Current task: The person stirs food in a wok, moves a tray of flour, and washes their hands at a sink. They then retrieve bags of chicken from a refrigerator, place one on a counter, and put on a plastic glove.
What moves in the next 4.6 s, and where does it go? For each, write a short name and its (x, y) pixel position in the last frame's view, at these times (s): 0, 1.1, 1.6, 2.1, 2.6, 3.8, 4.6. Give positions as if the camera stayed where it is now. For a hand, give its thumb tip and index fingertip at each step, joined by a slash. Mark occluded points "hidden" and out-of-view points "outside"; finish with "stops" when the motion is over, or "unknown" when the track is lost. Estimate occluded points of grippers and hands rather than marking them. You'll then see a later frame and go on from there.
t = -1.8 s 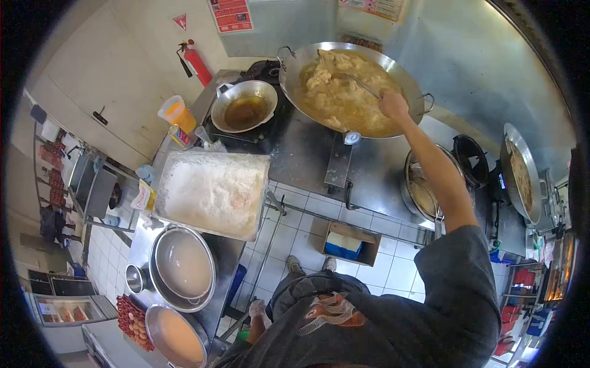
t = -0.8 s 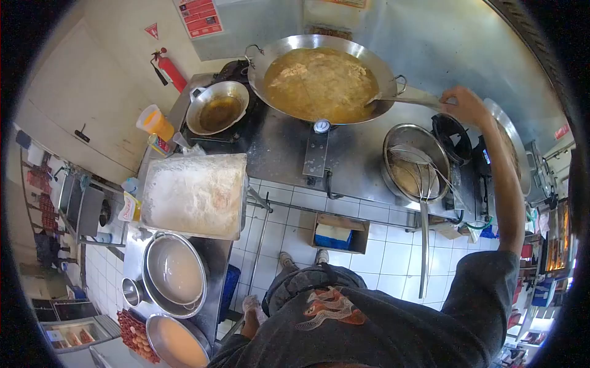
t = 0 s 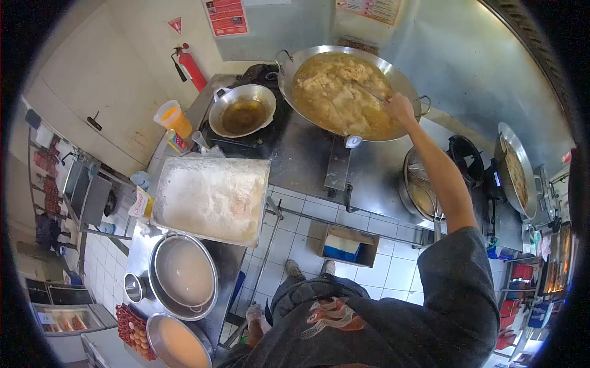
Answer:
long metal spatula: (369, 91) (359, 87) (334, 86) (355, 81) (388, 92) (340, 80) (350, 83)
left hand: (260, 310)/(260, 310) (253, 301)/(254, 301) (257, 303)/(256, 305) (257, 306)/(255, 306) (260, 302)/(260, 301) stops
right hand: (386, 102)/(386, 100) (399, 106)/(401, 99) (373, 99)/(369, 94) (401, 99)/(395, 92) (426, 110)/(424, 104) (369, 86)/(371, 83) (394, 86)/(399, 80)

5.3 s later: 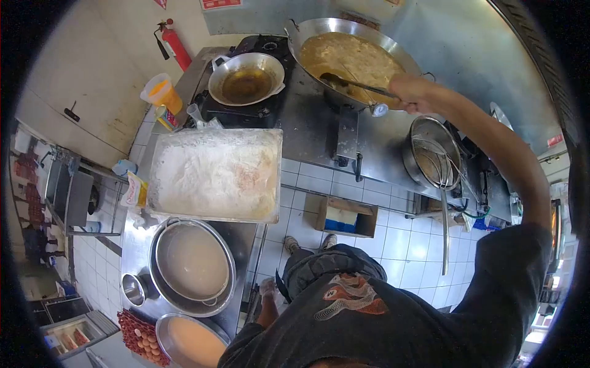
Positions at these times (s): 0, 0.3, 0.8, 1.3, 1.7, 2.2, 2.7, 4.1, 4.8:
long metal spatula: (360, 86) (341, 68) (354, 49) (387, 34) (470, 87) (438, 107) (400, 80) (395, 72) (418, 76)
left hand: (275, 283)/(274, 282) (270, 275)/(270, 277) (270, 284)/(272, 285) (260, 275)/(263, 275) (272, 276)/(274, 278) (280, 275)/(282, 276) (284, 286)/(283, 286) (279, 289)/(277, 288) (276, 278)/(275, 276)
right hand: (390, 90)/(388, 93) (353, 81)/(355, 81) (368, 62)/(374, 64) (415, 38)/(420, 42) (499, 102)/(502, 97) (466, 122)/(467, 119) (414, 91)/(415, 89) (429, 87)/(425, 82) (453, 94)/(455, 92)

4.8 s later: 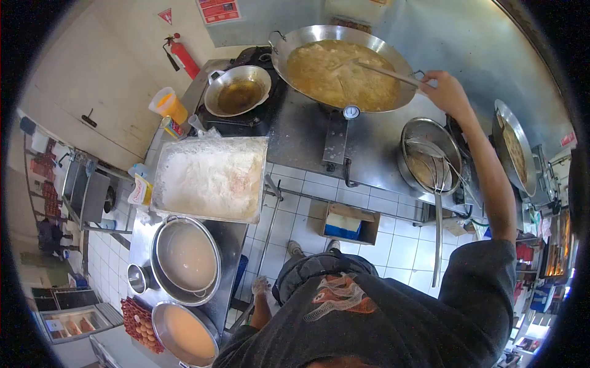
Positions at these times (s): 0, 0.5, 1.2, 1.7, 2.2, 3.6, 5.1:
long metal spatula: (383, 72) (475, 143) hidden hidden hidden hidden hidden
left hand: (267, 279)/(267, 277) (263, 289)/(261, 286) (290, 307)/(284, 299) (258, 356)/(254, 336) (220, 304)/(225, 275) (213, 190)/(209, 173) (205, 192)/(216, 194)
right hand: (424, 86)/(427, 84) (503, 183)/(499, 183) (495, 189)/(495, 194) (367, 307)/(363, 299) (264, 270)/(264, 264) (210, 172)/(211, 170) (214, 171)/(204, 168)

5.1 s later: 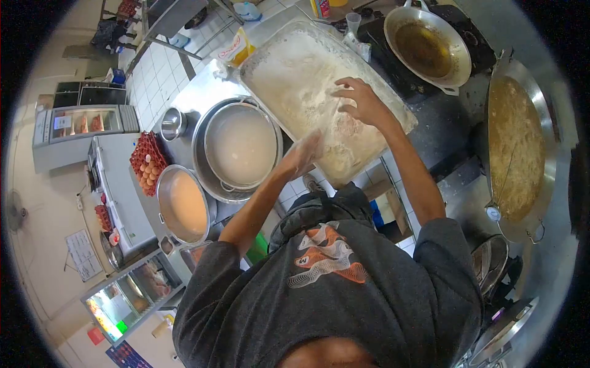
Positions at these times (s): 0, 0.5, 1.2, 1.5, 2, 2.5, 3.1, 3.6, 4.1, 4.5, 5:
rectangular tray of flour: (323, 99) (323, 99) (323, 99) (323, 99) (323, 99) (323, 102) (346, 141) (316, 288) (230, 321) (242, 324) (239, 325)
left hand: (317, 129)/(324, 131) (323, 115)/(333, 120) (331, 137)/(330, 134) (321, 113)/(314, 109) (341, 139)/(344, 121) (309, 154)/(310, 163) (328, 200)/(317, 200) (297, 320)/(285, 311) (260, 351)/(261, 352) (263, 343)/(270, 346) outside
right hand: (344, 111)/(336, 98) (338, 112)/(333, 106) (344, 91)/(337, 88) (339, 86)/(332, 81) (364, 95)/(368, 85) (385, 89)/(393, 85) (408, 163)/(419, 157) (393, 289)/(409, 277) (252, 317)/(253, 309) (236, 315)/(234, 305) outside

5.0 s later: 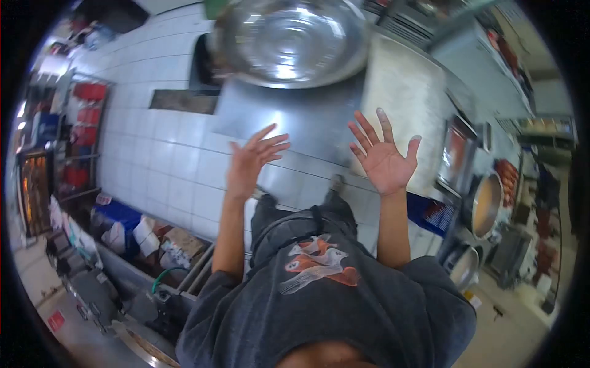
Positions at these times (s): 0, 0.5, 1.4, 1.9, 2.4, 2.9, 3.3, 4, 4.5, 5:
green trash bin lid: (216, 7) (216, 7) (216, 7) outside outside outside hidden hidden hidden hidden
left hand: (237, 144)/(273, 127) (130, 141)/(127, 140) (121, 73)/(119, 78) outside outside outside (443, 19)/(442, 24) (538, 129)/(539, 132) (539, 170)/(539, 173) (541, 215)/(539, 218)
right hand: (420, 135)/(375, 110) (152, 106)/(149, 111) (150, 6)/(160, 3) outside outside outside (385, 22)/(377, 26) (529, 101)/(528, 106) (554, 143)/(553, 149) (550, 185)/(548, 188)

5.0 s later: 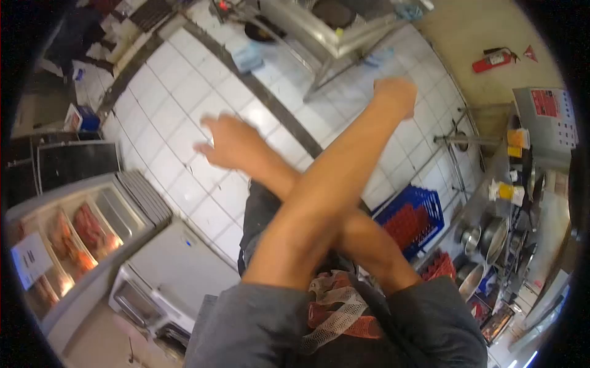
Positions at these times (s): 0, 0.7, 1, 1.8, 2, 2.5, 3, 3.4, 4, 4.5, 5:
left hand: (403, 110)/(402, 99) outside outside outside outside outside outside outside outside outside outside
right hand: (198, 148)/(206, 124) outside outside outside outside outside outside outside outside outside outside

